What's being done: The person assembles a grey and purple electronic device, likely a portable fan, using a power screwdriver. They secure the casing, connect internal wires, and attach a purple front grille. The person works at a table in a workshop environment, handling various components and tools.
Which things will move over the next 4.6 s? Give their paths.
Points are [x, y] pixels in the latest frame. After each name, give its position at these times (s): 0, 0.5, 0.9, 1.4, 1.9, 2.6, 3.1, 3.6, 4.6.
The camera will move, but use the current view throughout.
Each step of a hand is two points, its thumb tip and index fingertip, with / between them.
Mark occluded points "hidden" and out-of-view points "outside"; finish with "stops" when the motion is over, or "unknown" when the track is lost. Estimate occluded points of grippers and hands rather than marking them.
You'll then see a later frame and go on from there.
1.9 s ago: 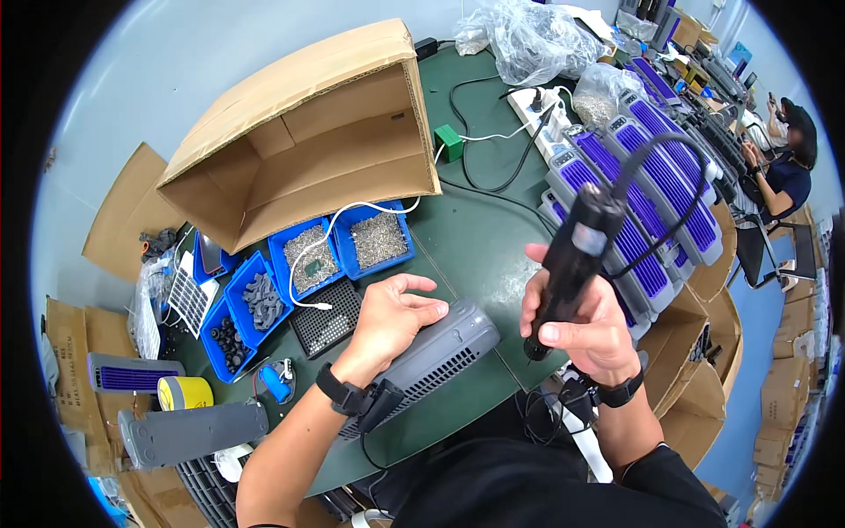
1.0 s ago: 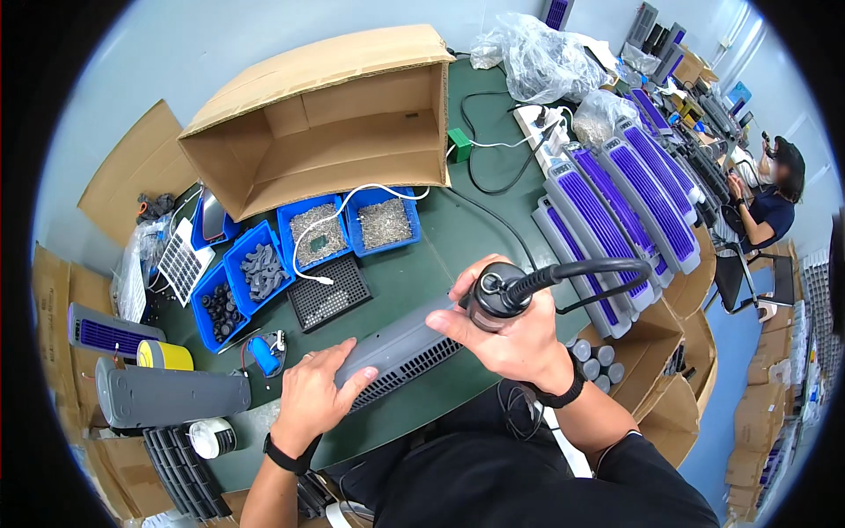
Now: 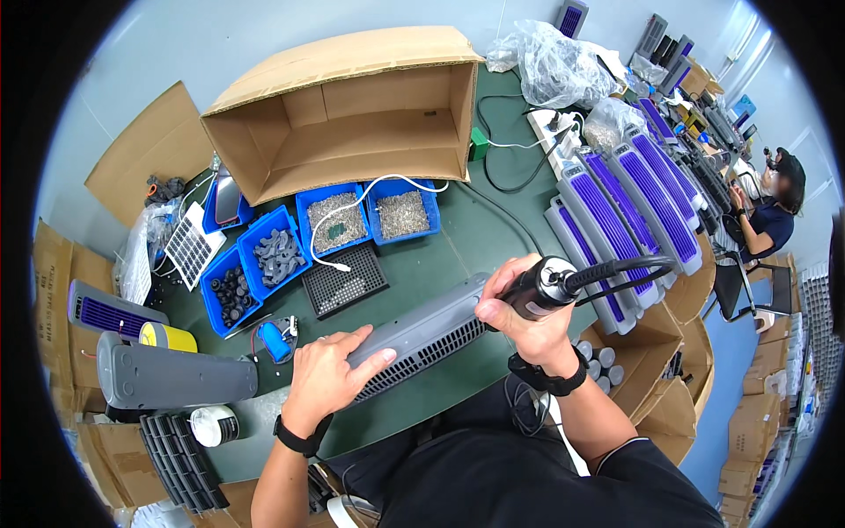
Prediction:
black corded power screwdriver: [531, 293] [561, 299] [539, 314] [481, 312] [493, 327] [507, 361] [408, 354] [444, 362] [405, 305]
grey and purple fan casing: [415, 341] [421, 338] [449, 320] [434, 330] [442, 322] [456, 318] [471, 305] [470, 307] [482, 322]
left hand: [390, 356]/[365, 332] [393, 354]/[365, 332] [434, 336]/[399, 315] [432, 338]/[399, 318] [435, 336]/[401, 321] [407, 321]/[397, 310] [408, 342]/[400, 323] [400, 330]/[402, 325] [381, 352]/[374, 329]
right hand: [471, 309]/[496, 290] [503, 332]/[520, 288] [497, 343]/[501, 301] [415, 331]/[438, 305] [425, 353]/[457, 315] [470, 401]/[468, 342] [357, 379]/[372, 345] [381, 388]/[401, 348] [355, 341]/[374, 292]

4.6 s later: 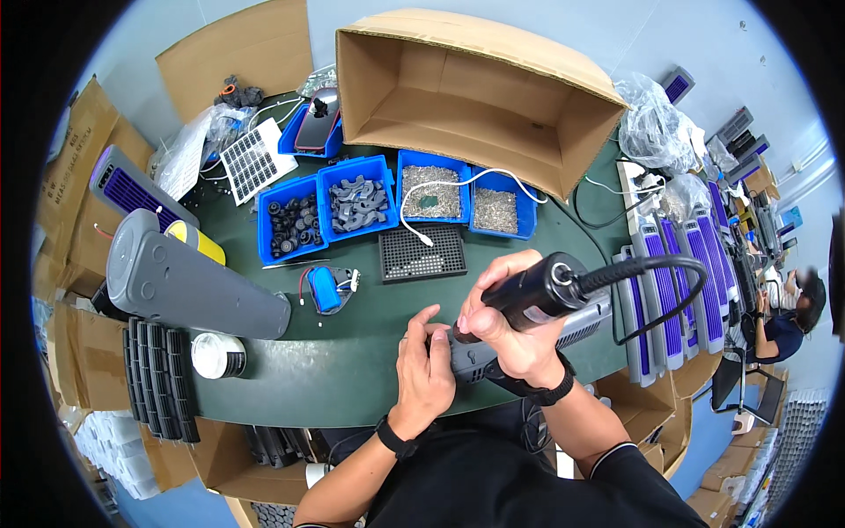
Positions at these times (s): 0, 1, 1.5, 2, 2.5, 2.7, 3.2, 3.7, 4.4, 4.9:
black corded power screwdriver: [522, 298] [491, 321] [563, 309] [537, 303] [516, 322] [514, 320] [615, 281] [598, 298] [659, 271] [595, 284]
grey and purple fan casing: [544, 335] [545, 330] [490, 357] [466, 362] [464, 363] [464, 363] [455, 365] [455, 363] [455, 364] [463, 392]
left hand: [438, 335]/[435, 309] [440, 339]/[430, 310] [392, 346]/[384, 311] [387, 348]/[368, 318] [385, 351]/[369, 320] [385, 349]/[368, 319] [357, 356]/[340, 322] [355, 354]/[340, 322] [361, 362]/[339, 326] [381, 434]/[352, 380]
right hand: [461, 318]/[489, 276] [419, 343]/[450, 310] [507, 341]/[530, 286] [475, 326]/[501, 290] [443, 340]/[480, 307] [441, 342]/[476, 308] [567, 292]/[587, 263] [536, 308]/[568, 281] [665, 250]/[649, 241] [585, 284]/[601, 255]

